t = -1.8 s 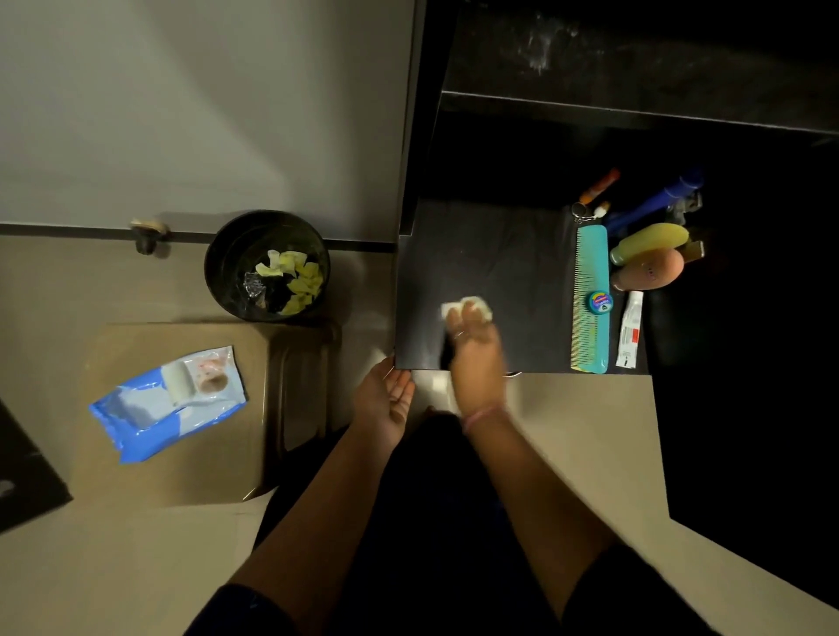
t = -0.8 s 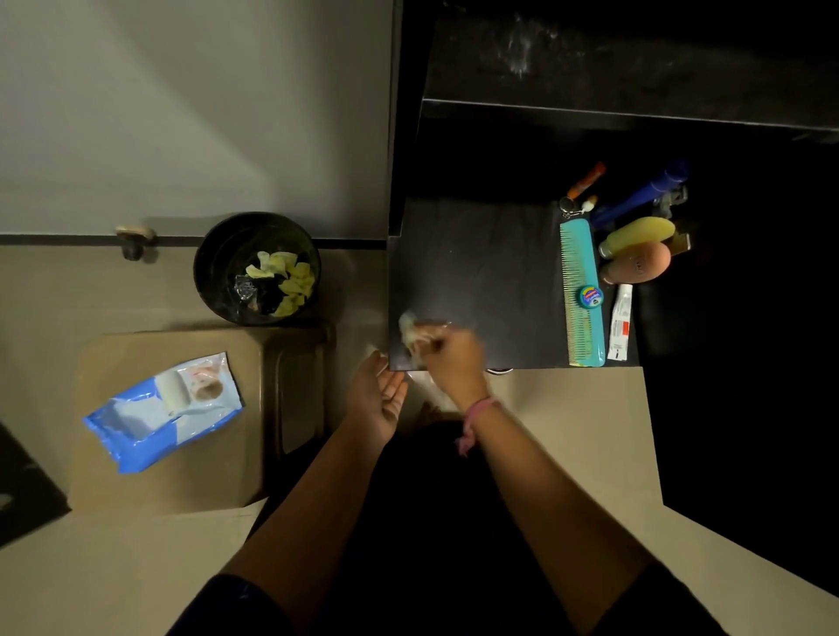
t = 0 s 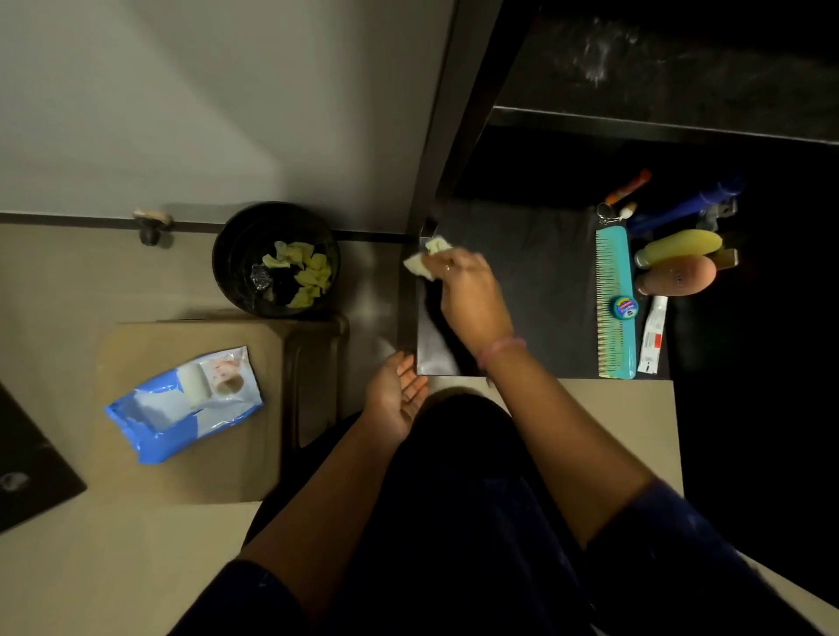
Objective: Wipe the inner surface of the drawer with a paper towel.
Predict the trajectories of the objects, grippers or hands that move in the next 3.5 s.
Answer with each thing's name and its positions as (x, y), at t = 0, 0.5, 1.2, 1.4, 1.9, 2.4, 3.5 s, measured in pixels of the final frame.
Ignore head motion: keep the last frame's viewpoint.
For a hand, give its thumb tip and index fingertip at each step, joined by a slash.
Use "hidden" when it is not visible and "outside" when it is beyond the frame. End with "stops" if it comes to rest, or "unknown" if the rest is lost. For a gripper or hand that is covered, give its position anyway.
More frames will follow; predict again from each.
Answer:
crumpled white wipe: (427, 257) (422, 352) (442, 332) (472, 347) (460, 337) (445, 311) (492, 291)
left hand: (407, 352)/(420, 358) (406, 352)/(423, 359) (415, 357)/(433, 359) (421, 359)/(440, 366) (417, 363)/(449, 373) (423, 372)/(448, 378) (419, 372)/(442, 375)
right hand: (446, 278)/(426, 256) (422, 380)/(409, 362) (464, 359)/(436, 327) (498, 369)/(468, 343) (478, 361)/(444, 328) (456, 333)/(434, 301) (513, 323)/(482, 281)

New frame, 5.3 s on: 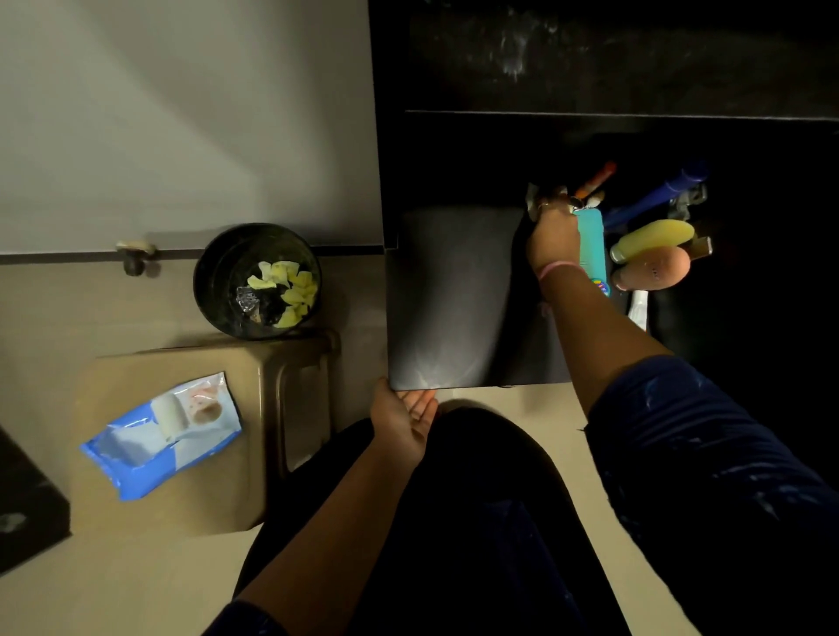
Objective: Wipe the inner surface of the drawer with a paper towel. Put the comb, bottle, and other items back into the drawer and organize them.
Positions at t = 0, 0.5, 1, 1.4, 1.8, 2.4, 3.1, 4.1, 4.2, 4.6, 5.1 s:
crumpled white wipe: (539, 199) (490, 190) (419, 223) (417, 362) (472, 235) (445, 346) (466, 321) (325, 302) (307, 281) (282, 290) (282, 290)
right hand: (552, 215)/(555, 195) (488, 197)/(499, 181) (415, 243)/(410, 216) (440, 410)/(414, 387) (516, 281)/(482, 239) (466, 395)/(425, 357) (473, 376)/(462, 326) (256, 333)/(255, 320) (233, 305)/(234, 293) (280, 308)/(281, 292) (468, 346)/(464, 332)

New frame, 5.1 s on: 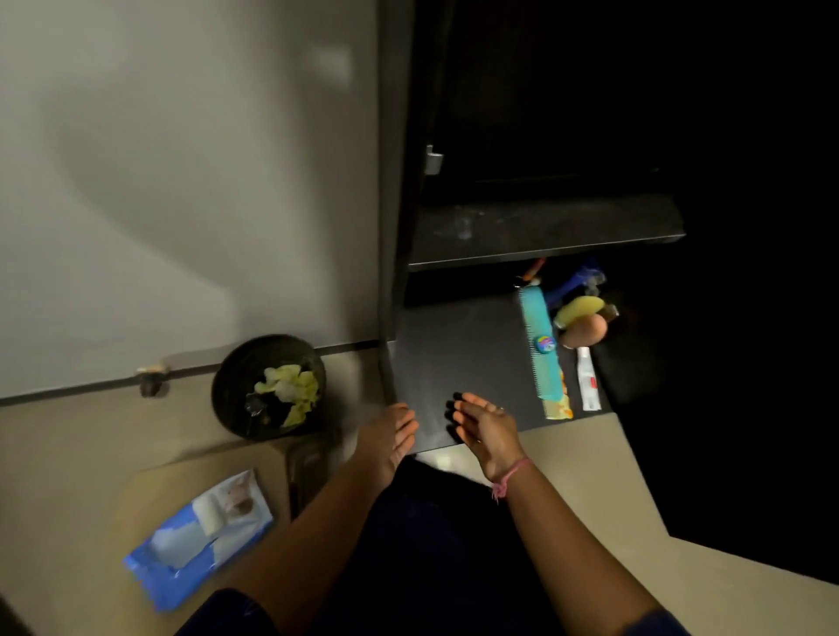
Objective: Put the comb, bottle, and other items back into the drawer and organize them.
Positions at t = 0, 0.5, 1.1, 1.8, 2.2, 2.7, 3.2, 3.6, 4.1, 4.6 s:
pair of teal and yellow combs: (544, 350) (541, 342) (530, 341) (509, 360) (510, 365) (663, 192) outside outside outside outside
left hand: (404, 412)/(410, 408) (551, 386)/(559, 383) (553, 369)/(553, 372) (537, 394)/(544, 392) (527, 389)/(514, 373) (777, 257)/(717, 218) outside outside outside (604, 344)/(601, 309)
right hand: (461, 406)/(456, 396) (569, 387)/(563, 374) (553, 369)/(545, 372) (544, 402)/(536, 377) (588, 411)/(585, 375) (838, 329)/outside outside outside outside (645, 339)/(649, 321)

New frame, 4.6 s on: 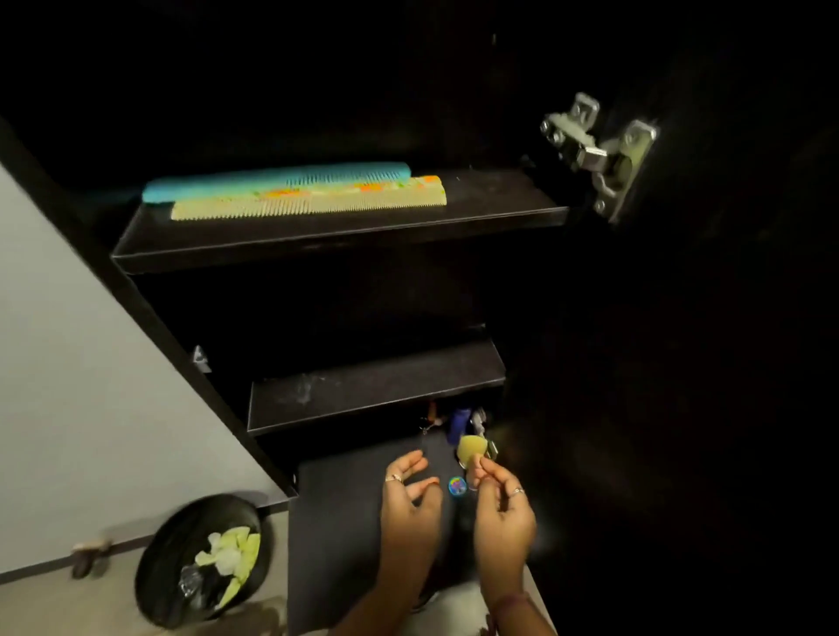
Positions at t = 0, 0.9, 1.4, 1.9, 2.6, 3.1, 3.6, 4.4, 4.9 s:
yellow squeeze bottle: (471, 449) (470, 443) (407, 437) (289, 348) (279, 356) stops
peach squeeze bottle: (477, 469) (478, 462) (440, 442) (332, 344) stops
dark blue lotion bottle: (459, 425) (459, 425) (459, 425) (459, 425) (459, 425) (459, 425) (459, 422) (441, 429) (428, 341)
left hand: (431, 489)/(423, 453) (466, 447)/(466, 431) (406, 444)/(405, 430) (272, 345)/(263, 336) (267, 357)/(254, 339) (291, 402)/(247, 373) (425, 448)/(414, 420) (442, 440)/(434, 407) (390, 426)/(374, 389)
right hand: (487, 478)/(481, 460) (474, 463)/(484, 456) (434, 456)/(438, 429) (336, 352)/(347, 330) (340, 356)/(355, 331) (408, 415)/(412, 394) (455, 433)/(476, 417) (449, 450)/(453, 410) (418, 374)/(435, 335)

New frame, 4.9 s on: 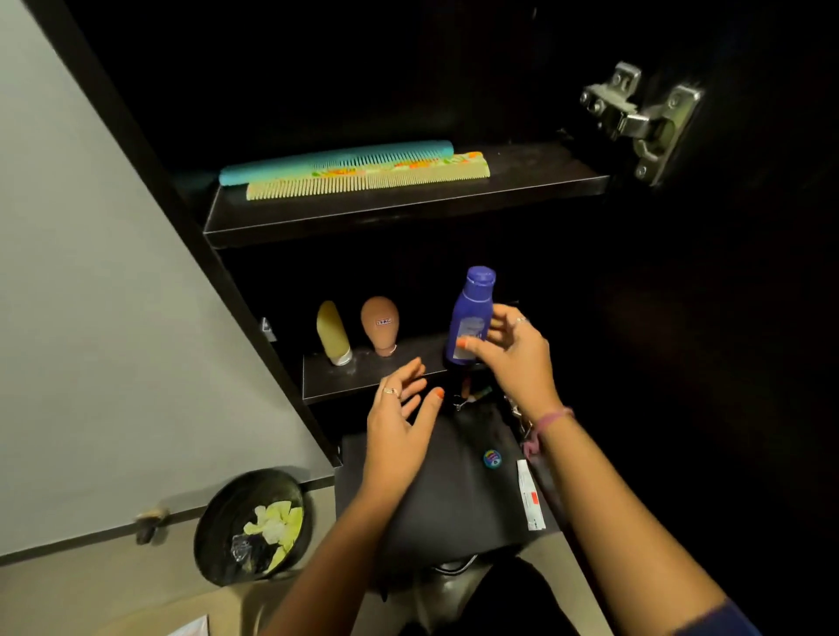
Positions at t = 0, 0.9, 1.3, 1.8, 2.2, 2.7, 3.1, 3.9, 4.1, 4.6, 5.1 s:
dark blue lotion bottle: (471, 317) (433, 310) stops
orange lip balm stick: (465, 387) (465, 387) (465, 387) (466, 399) (467, 410) (467, 428) (508, 309) (485, 316) stops
small round blue balm tin: (492, 459) (492, 459) (492, 459) (492, 459) (492, 459) (492, 459) (492, 459) (492, 459) (492, 459) (497, 458) (480, 483)
white ointment tube: (530, 494) (530, 494) (530, 494) (530, 494) (530, 494) (530, 494) (530, 494) (530, 494) (530, 494) (528, 466) (520, 472)
left hand: (437, 394)/(423, 360) (429, 445)/(430, 425) (442, 447)/(444, 433) (474, 390)/(468, 397) (474, 401)/(468, 398) (473, 435)/(476, 424) (455, 425)/(466, 416) (446, 456)/(458, 452) (457, 459)/(466, 461) (505, 463)/(497, 438) (487, 488)/(478, 464)
right hand: (462, 347)/(477, 312) (505, 407)/(502, 396) (493, 439)/(489, 434) (482, 436)/(488, 421) (493, 444)/(489, 430) (476, 435)/(471, 421) (501, 327)/(504, 311) (514, 353)/(518, 331) (535, 455)/(534, 440) (528, 498)/(526, 476) (537, 480)/(528, 473)

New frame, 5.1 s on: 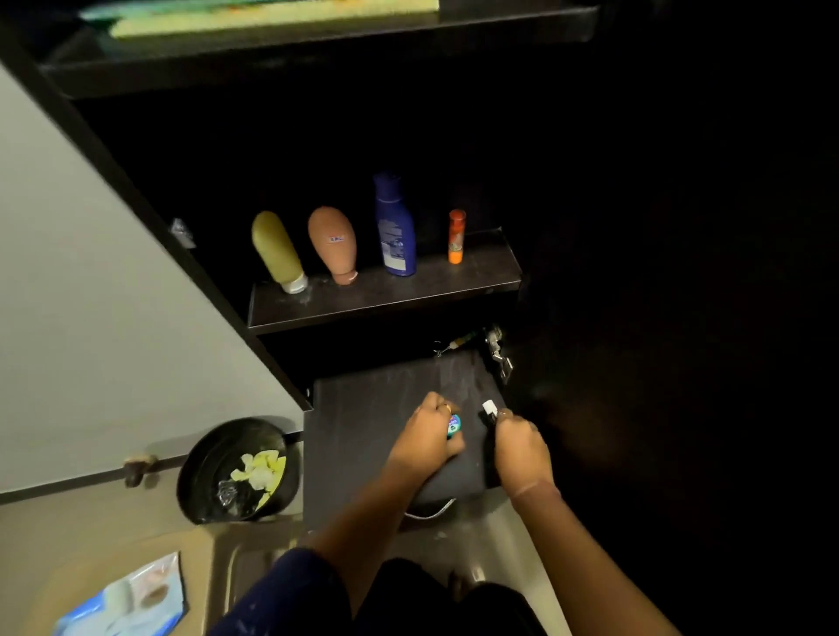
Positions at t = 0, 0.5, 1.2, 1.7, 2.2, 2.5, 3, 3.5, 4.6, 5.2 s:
small round blue balm tin: (452, 425) (311, 352) hidden hidden hidden hidden hidden hidden hidden hidden
white ointment tube: (492, 410) (415, 329) hidden hidden hidden hidden hidden hidden hidden hidden
small metal scissors: (440, 350) (440, 350) (440, 350) (440, 350) (440, 350) (440, 350) (440, 350) hidden (352, 86) hidden
small yellowish bottle with white cap: (460, 341) (460, 341) (460, 341) (460, 341) (460, 341) (460, 341) (460, 341) hidden (395, 26) hidden
left hand: (459, 430)/(452, 406) (329, 372)/(316, 315) unknown
right hand: (513, 422)/(505, 416) (470, 340)/(456, 295) unknown

